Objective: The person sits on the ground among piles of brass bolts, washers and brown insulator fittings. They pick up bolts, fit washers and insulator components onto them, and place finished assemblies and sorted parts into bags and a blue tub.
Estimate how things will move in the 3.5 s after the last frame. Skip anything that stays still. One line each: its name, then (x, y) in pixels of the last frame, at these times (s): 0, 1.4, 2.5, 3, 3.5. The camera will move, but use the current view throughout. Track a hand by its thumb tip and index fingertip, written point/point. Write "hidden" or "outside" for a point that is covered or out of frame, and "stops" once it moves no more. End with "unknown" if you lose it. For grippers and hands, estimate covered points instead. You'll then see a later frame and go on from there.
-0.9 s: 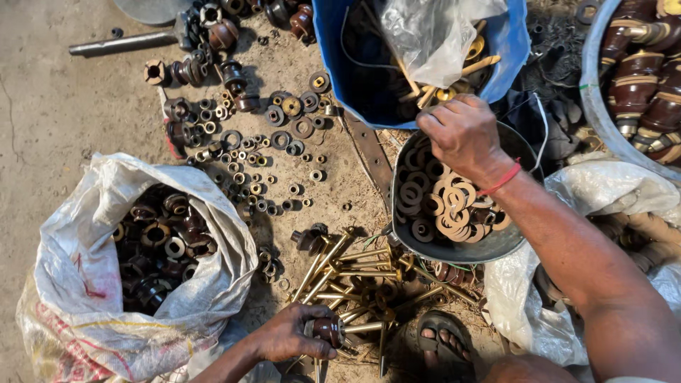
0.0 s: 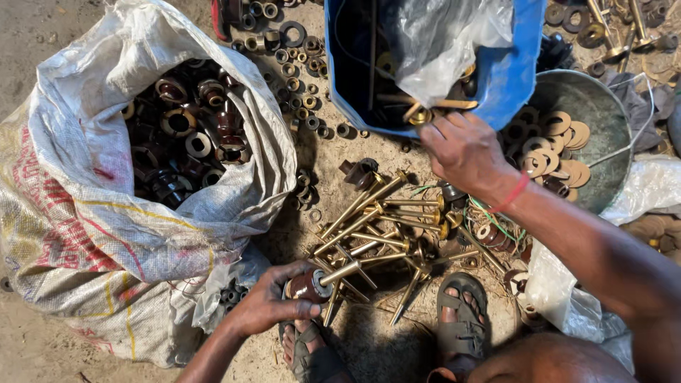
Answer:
blue plastic tub: (431, 59) (415, 85) stops
clear plastic bag of black washers: (447, 40) (412, 81) (410, 84) (498, 118) (658, 178)
left hand: (314, 311)/(312, 270) (314, 314)/(321, 282) (318, 314)/(326, 282) (309, 313)/(316, 283) (308, 314)/(315, 286)
right hand: (434, 146)/(426, 134) (434, 132)/(445, 88) (423, 71)/(432, 42) unknown

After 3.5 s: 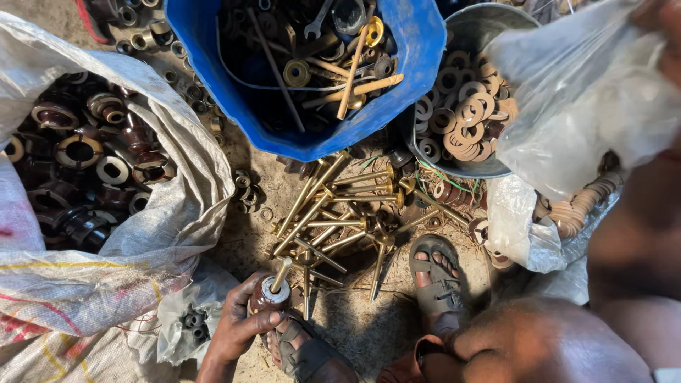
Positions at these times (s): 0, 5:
brown insulator with brass bolt: (271, 295) (208, 287)
clear plastic bag of black washers: (580, 101) (516, 100)
left hand: (278, 316)/(282, 284) (208, 306)/(223, 274)
right hand: (596, 20)/(602, 3) (254, 188)/(254, 170)

